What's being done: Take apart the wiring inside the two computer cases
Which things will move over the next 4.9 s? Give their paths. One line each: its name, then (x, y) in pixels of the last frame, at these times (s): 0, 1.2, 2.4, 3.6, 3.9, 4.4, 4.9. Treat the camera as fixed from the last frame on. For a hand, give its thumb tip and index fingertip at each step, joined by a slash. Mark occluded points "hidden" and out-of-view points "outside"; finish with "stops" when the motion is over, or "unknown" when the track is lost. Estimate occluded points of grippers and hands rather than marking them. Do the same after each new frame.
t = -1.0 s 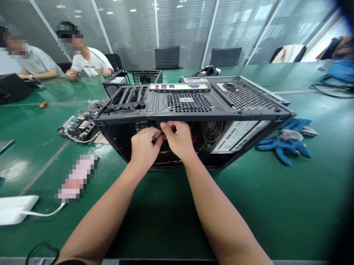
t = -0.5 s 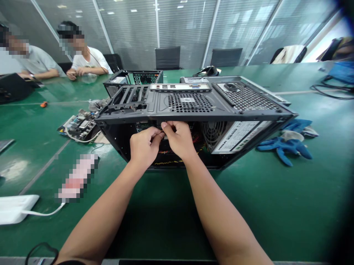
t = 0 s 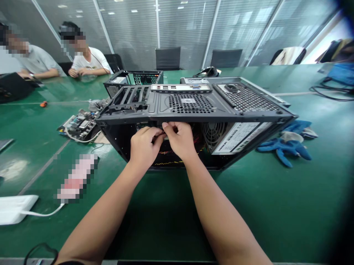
right hand: (164, 124)/(170, 136) (163, 124)/(169, 135) (162, 124)/(170, 136) (162, 125)/(169, 136) (161, 124)/(168, 136) (164, 123)/(165, 131) (164, 122)/(164, 131)

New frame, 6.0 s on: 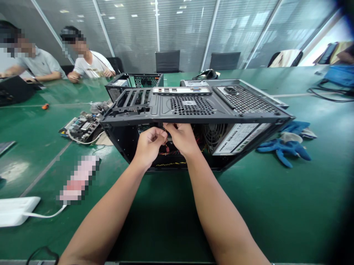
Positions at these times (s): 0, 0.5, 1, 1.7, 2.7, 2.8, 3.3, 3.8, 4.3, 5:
bundle of red, orange and black wires: (167, 144) (168, 138) (167, 141) (165, 140) (167, 137) (167, 137) (164, 140) (165, 139) (163, 140) (166, 136)
right hand: (163, 120)/(163, 126) (164, 121)/(164, 123) (162, 120)/(165, 125) (163, 120)/(166, 122) (163, 119)/(162, 117) (162, 119)/(161, 117) (163, 119)/(166, 124) (162, 120)/(164, 123) (163, 119)/(165, 124) (163, 118)/(162, 120)

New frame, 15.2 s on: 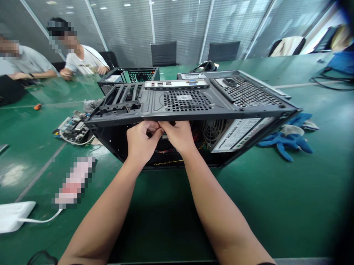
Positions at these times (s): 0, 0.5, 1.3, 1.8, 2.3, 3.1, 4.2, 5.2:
right hand: (157, 117)/(160, 121) (157, 115)/(156, 121) (156, 114)/(154, 115) (157, 114)/(154, 115) (158, 113)/(155, 113) (157, 114)/(153, 110) stops

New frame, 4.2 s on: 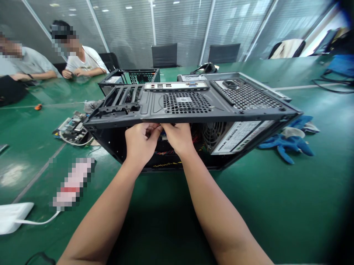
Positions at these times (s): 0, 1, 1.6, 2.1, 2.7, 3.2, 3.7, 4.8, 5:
right hand: (158, 115)/(154, 113) (156, 116)/(154, 111) (155, 115)/(152, 116) (155, 116)/(155, 113) (157, 116)/(153, 116) (155, 116)/(154, 112) (156, 117)/(152, 118) (157, 117)/(156, 120) (156, 119)/(158, 123)

